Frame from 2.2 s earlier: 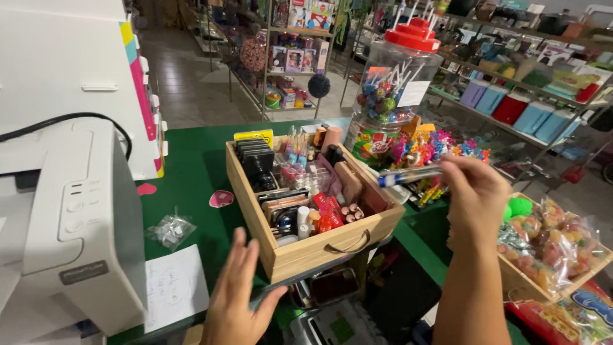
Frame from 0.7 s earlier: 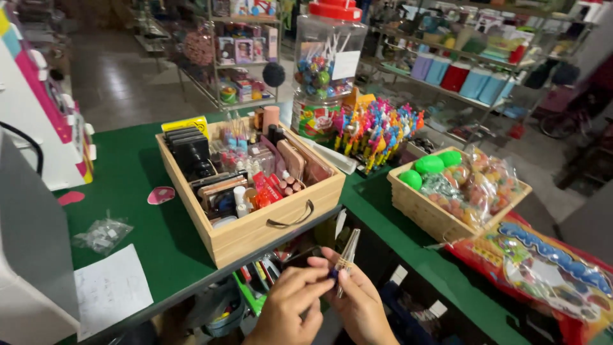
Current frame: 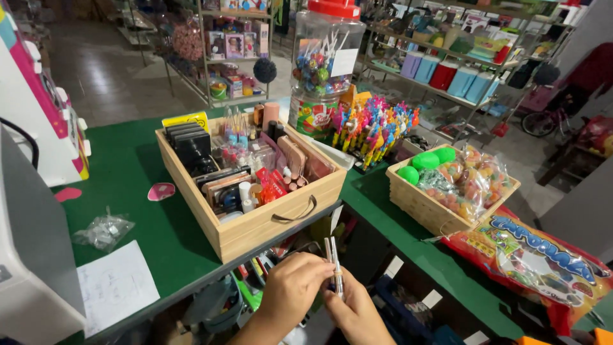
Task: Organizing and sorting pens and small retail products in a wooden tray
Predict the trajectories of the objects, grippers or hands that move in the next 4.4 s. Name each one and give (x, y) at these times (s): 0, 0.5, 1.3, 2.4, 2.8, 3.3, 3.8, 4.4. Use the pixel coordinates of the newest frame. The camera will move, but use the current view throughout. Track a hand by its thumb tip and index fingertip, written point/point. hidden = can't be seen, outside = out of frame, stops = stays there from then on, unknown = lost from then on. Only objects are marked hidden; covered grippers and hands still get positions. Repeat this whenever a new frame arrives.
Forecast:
blue-capped pen: (329, 259) (323, 258) (310, 257) (382, 306) (388, 285) (352, 263) (316, 261) (323, 263)
silver pen with clear cap: (336, 266) (332, 267) (318, 265) (388, 299) (394, 280) (367, 266) (353, 269) (363, 278)
tan rubber band: (336, 274) hidden hidden (365, 215) (399, 220) stops
left hand: (331, 268)/(333, 266) (329, 278)/(326, 280) (307, 274)/(311, 268) (345, 218)/(353, 216) (390, 218)/(396, 215) (361, 256)/(358, 256) (314, 253)/(311, 245) (320, 259)/(321, 252)
right hand: (325, 288)/(316, 269) (324, 288)/(316, 275) (307, 289)/(303, 258) (389, 319)/(369, 306) (383, 296)/(373, 284) (345, 288)/(351, 277) (330, 288)/(331, 274) (337, 293)/(339, 279)

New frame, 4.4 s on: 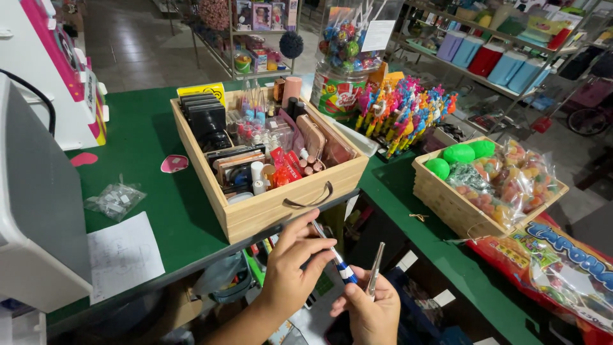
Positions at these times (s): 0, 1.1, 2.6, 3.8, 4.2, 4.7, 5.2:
blue-capped pen: (334, 253) (333, 264) (330, 256) (330, 255) (331, 258) (337, 269) (333, 259)
silver pen with clear cap: (375, 272) (363, 280) (363, 293) (365, 294) (368, 291) (374, 282) (374, 292)
left hand: (332, 250)/(334, 243) (333, 266)/(337, 268) (334, 271)/(336, 277) (330, 273)/(338, 279) (337, 274)/(338, 279) (332, 273)/(337, 281) (337, 272)/(347, 273)
right hand: (346, 284)/(350, 270) (336, 283)/(348, 267) (332, 284)/(345, 270) (335, 285)/(346, 272) (335, 288)/(350, 273) (342, 287)/(353, 272) (342, 289)/(357, 275)

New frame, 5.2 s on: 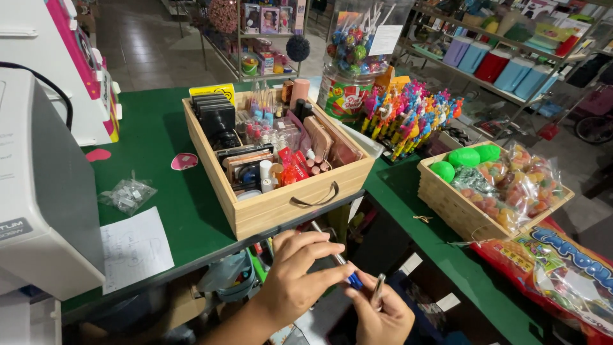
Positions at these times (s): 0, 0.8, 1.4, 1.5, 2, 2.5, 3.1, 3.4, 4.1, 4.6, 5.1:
blue-capped pen: (338, 257) (335, 271) (336, 259) (337, 260) (346, 260) (358, 255) (354, 258) (356, 264) (352, 270) (348, 269) (355, 259)
silver pen with clear cap: (377, 291) (377, 275) (381, 281) (382, 283) (375, 277) (376, 283) (379, 295) (381, 305) (379, 311) (374, 311) (383, 296)
left hand: (342, 269)/(351, 270) (334, 286)/(343, 281) (337, 286)/(344, 283) (336, 286)/(342, 284) (332, 277)/(340, 277) (340, 271)/(344, 277) (335, 277)/(340, 283) (333, 285)/(340, 290) (331, 294)/(335, 294) (326, 284)/(333, 293) (338, 281)/(342, 272)
right hand: (346, 288)/(360, 274) (352, 287)/(351, 272) (348, 296)/(355, 278) (349, 296)/(355, 280) (353, 287)/(347, 273) (341, 291)/(347, 277) (333, 292)/(345, 276) (332, 297)/(349, 284) (332, 303)/(352, 287) (329, 297)/(348, 285) (335, 291)/(353, 277)

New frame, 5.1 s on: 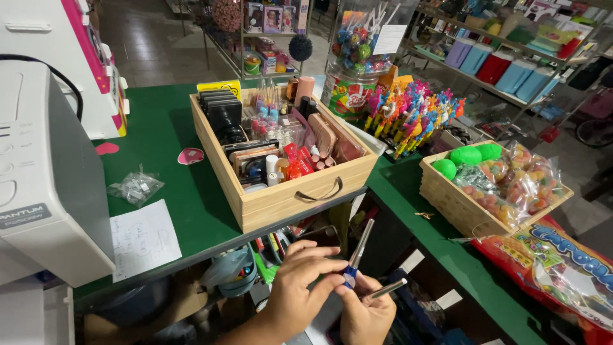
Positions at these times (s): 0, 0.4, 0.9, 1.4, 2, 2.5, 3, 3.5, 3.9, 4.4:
blue-capped pen: (358, 253) (355, 255) (356, 264) (379, 274) (383, 288) (381, 290) (384, 295) (376, 291) (379, 299) (368, 266)
silver pen with clear cap: (385, 290) (374, 298) (373, 285) (389, 283) (391, 301) (387, 303) (391, 307) (384, 304) (388, 311) (378, 283)
left hand: (342, 273)/(346, 264) (342, 273)/(339, 276) (331, 272)/(333, 281) (344, 278)/(344, 266) (350, 277)/(349, 280) (348, 278)/(349, 282) (346, 284)/(349, 282) (341, 281)/(342, 282) (343, 282)/(345, 283) (331, 268)/(334, 277)
right hand: (338, 285)/(356, 272) (333, 286)/(353, 271) (345, 287)/(339, 268) (356, 283)/(357, 266) (355, 287)/(361, 274) (352, 289)/(359, 276) (355, 291)/(360, 282) (348, 290)/(354, 280) (350, 293)/(357, 283) (349, 280)/(348, 271)

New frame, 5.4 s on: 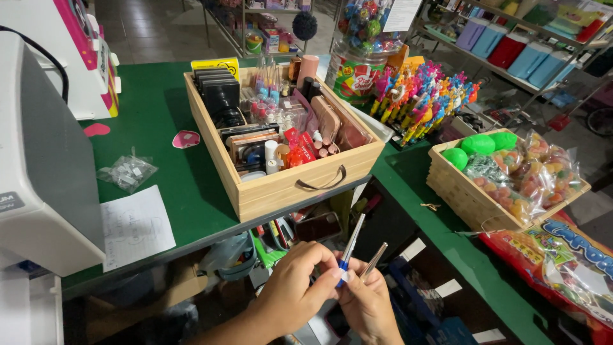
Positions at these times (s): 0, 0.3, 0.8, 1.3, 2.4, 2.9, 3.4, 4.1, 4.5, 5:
blue-capped pen: (350, 249) (356, 251) (371, 280) (375, 281) (374, 269) (366, 269) (370, 277) (377, 272) (374, 273) (360, 261)
silver pen with clear cap: (374, 263) (377, 265) (388, 282) (393, 284) (385, 281) (379, 286) (388, 287) (393, 283) (389, 285) (376, 274)
small white sticker: (343, 275) (343, 273) hidden hidden (331, 261) (342, 241) (326, 222) hidden hidden hidden
left hand: (338, 270)/(331, 275) (332, 268)/(335, 262) (340, 268)/(341, 271) (338, 287)/(343, 282) (339, 276)/(323, 271) (338, 267)/(333, 250) (329, 265)/(317, 229) (216, 239)/(216, 249) (217, 236)/(209, 248) (261, 265)/(271, 267)
right hand: (347, 273)/(333, 257) (349, 274)/(341, 254) (347, 280)/(353, 265) (350, 286)/(353, 270) (351, 278)/(355, 263) (348, 281)/(353, 268) (349, 283)/(346, 267) (359, 281)/(361, 266) (357, 282)/(358, 267) (354, 280)/(344, 263)

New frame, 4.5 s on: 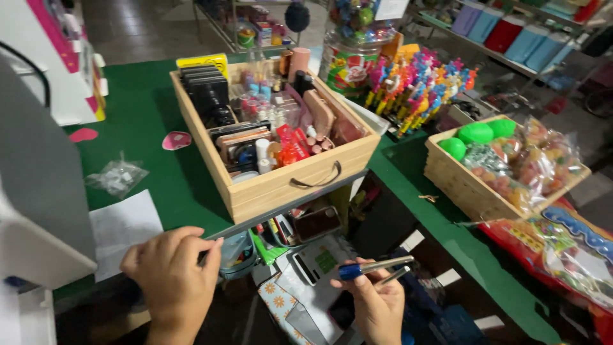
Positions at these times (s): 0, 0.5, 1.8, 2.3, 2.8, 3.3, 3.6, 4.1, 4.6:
blue-capped pen: (375, 266) (361, 255) (414, 169) stops
silver pen with clear cap: (391, 278) (378, 267) (411, 264) (390, 261) (376, 259) (373, 258) (372, 255) stops
left hand: (215, 237)/(207, 249) (261, 264)/(271, 266) (410, 186)/(401, 146) (361, 249)/(366, 248) (354, 272)/(357, 274) (350, 272)/(350, 274) (346, 265)/(350, 267) (354, 267)/(346, 272) (349, 261)/(341, 271)
right hand: (359, 276)/(359, 261) (356, 274)/(345, 258) (406, 280)/(386, 247) (385, 273)/(376, 259) (366, 272)/(371, 269) (358, 271)/(366, 271) (360, 268)/(365, 267) stops

